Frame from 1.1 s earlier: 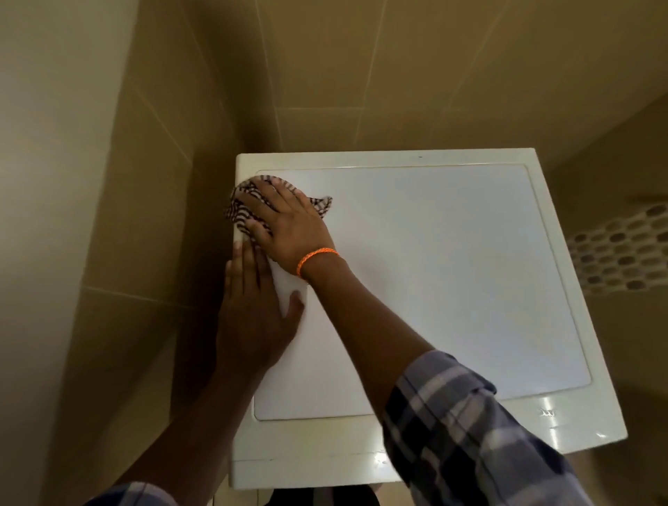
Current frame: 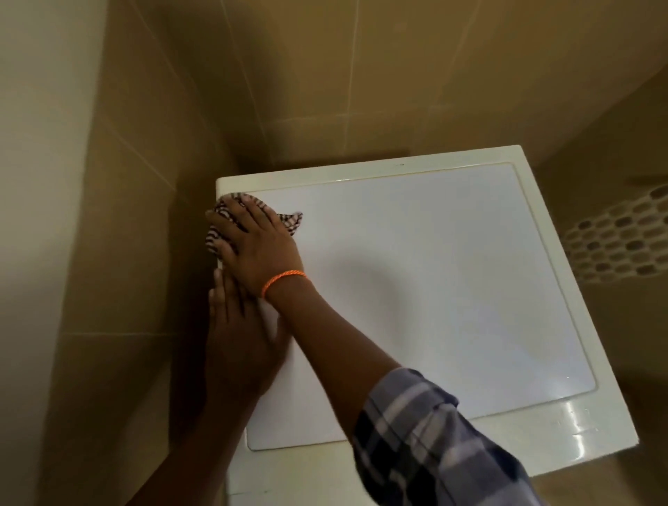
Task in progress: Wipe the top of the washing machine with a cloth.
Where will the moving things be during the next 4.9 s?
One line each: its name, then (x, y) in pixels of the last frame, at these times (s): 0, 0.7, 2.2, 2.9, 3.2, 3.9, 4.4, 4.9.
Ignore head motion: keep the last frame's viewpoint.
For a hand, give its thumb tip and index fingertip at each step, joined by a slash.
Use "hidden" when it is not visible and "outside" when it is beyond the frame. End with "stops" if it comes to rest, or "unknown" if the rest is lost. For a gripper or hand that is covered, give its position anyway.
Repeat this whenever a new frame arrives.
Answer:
checkered cloth: (244, 220) (462, 178) (356, 418) (551, 423) (424, 466) (429, 505) outside outside
left hand: (279, 313)/(239, 277) (282, 312)/(237, 271) (333, 451)/(332, 415) (413, 447)/(427, 421) (385, 481)/(403, 441) outside/(401, 474) outside outside
right hand: (219, 239)/(214, 212) (443, 159)/(455, 149) (354, 452)/(352, 407) (528, 425)/(541, 392) (395, 474)/(394, 432) outside outside outside

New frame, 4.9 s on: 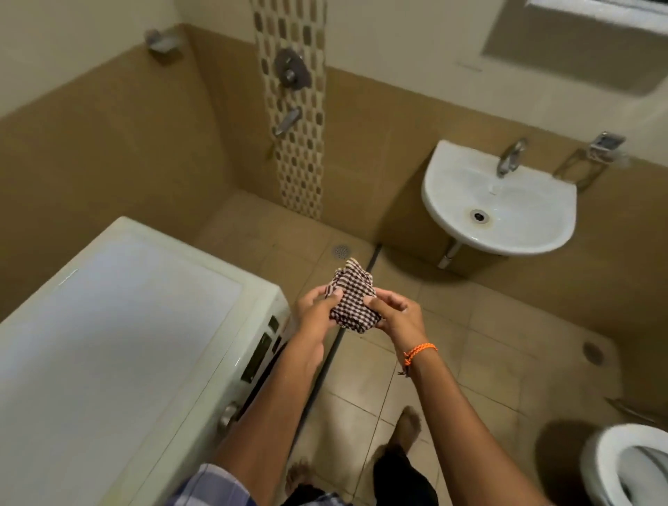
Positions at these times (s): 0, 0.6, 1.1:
checkered cloth: (353, 297) (521, 202) (612, 151)
left hand: (337, 292)/(334, 286) (505, 204)/(497, 200) (603, 145)/(597, 142)
right hand: (366, 302)/(368, 293) (540, 201)/(541, 201) (632, 144)/(627, 144)

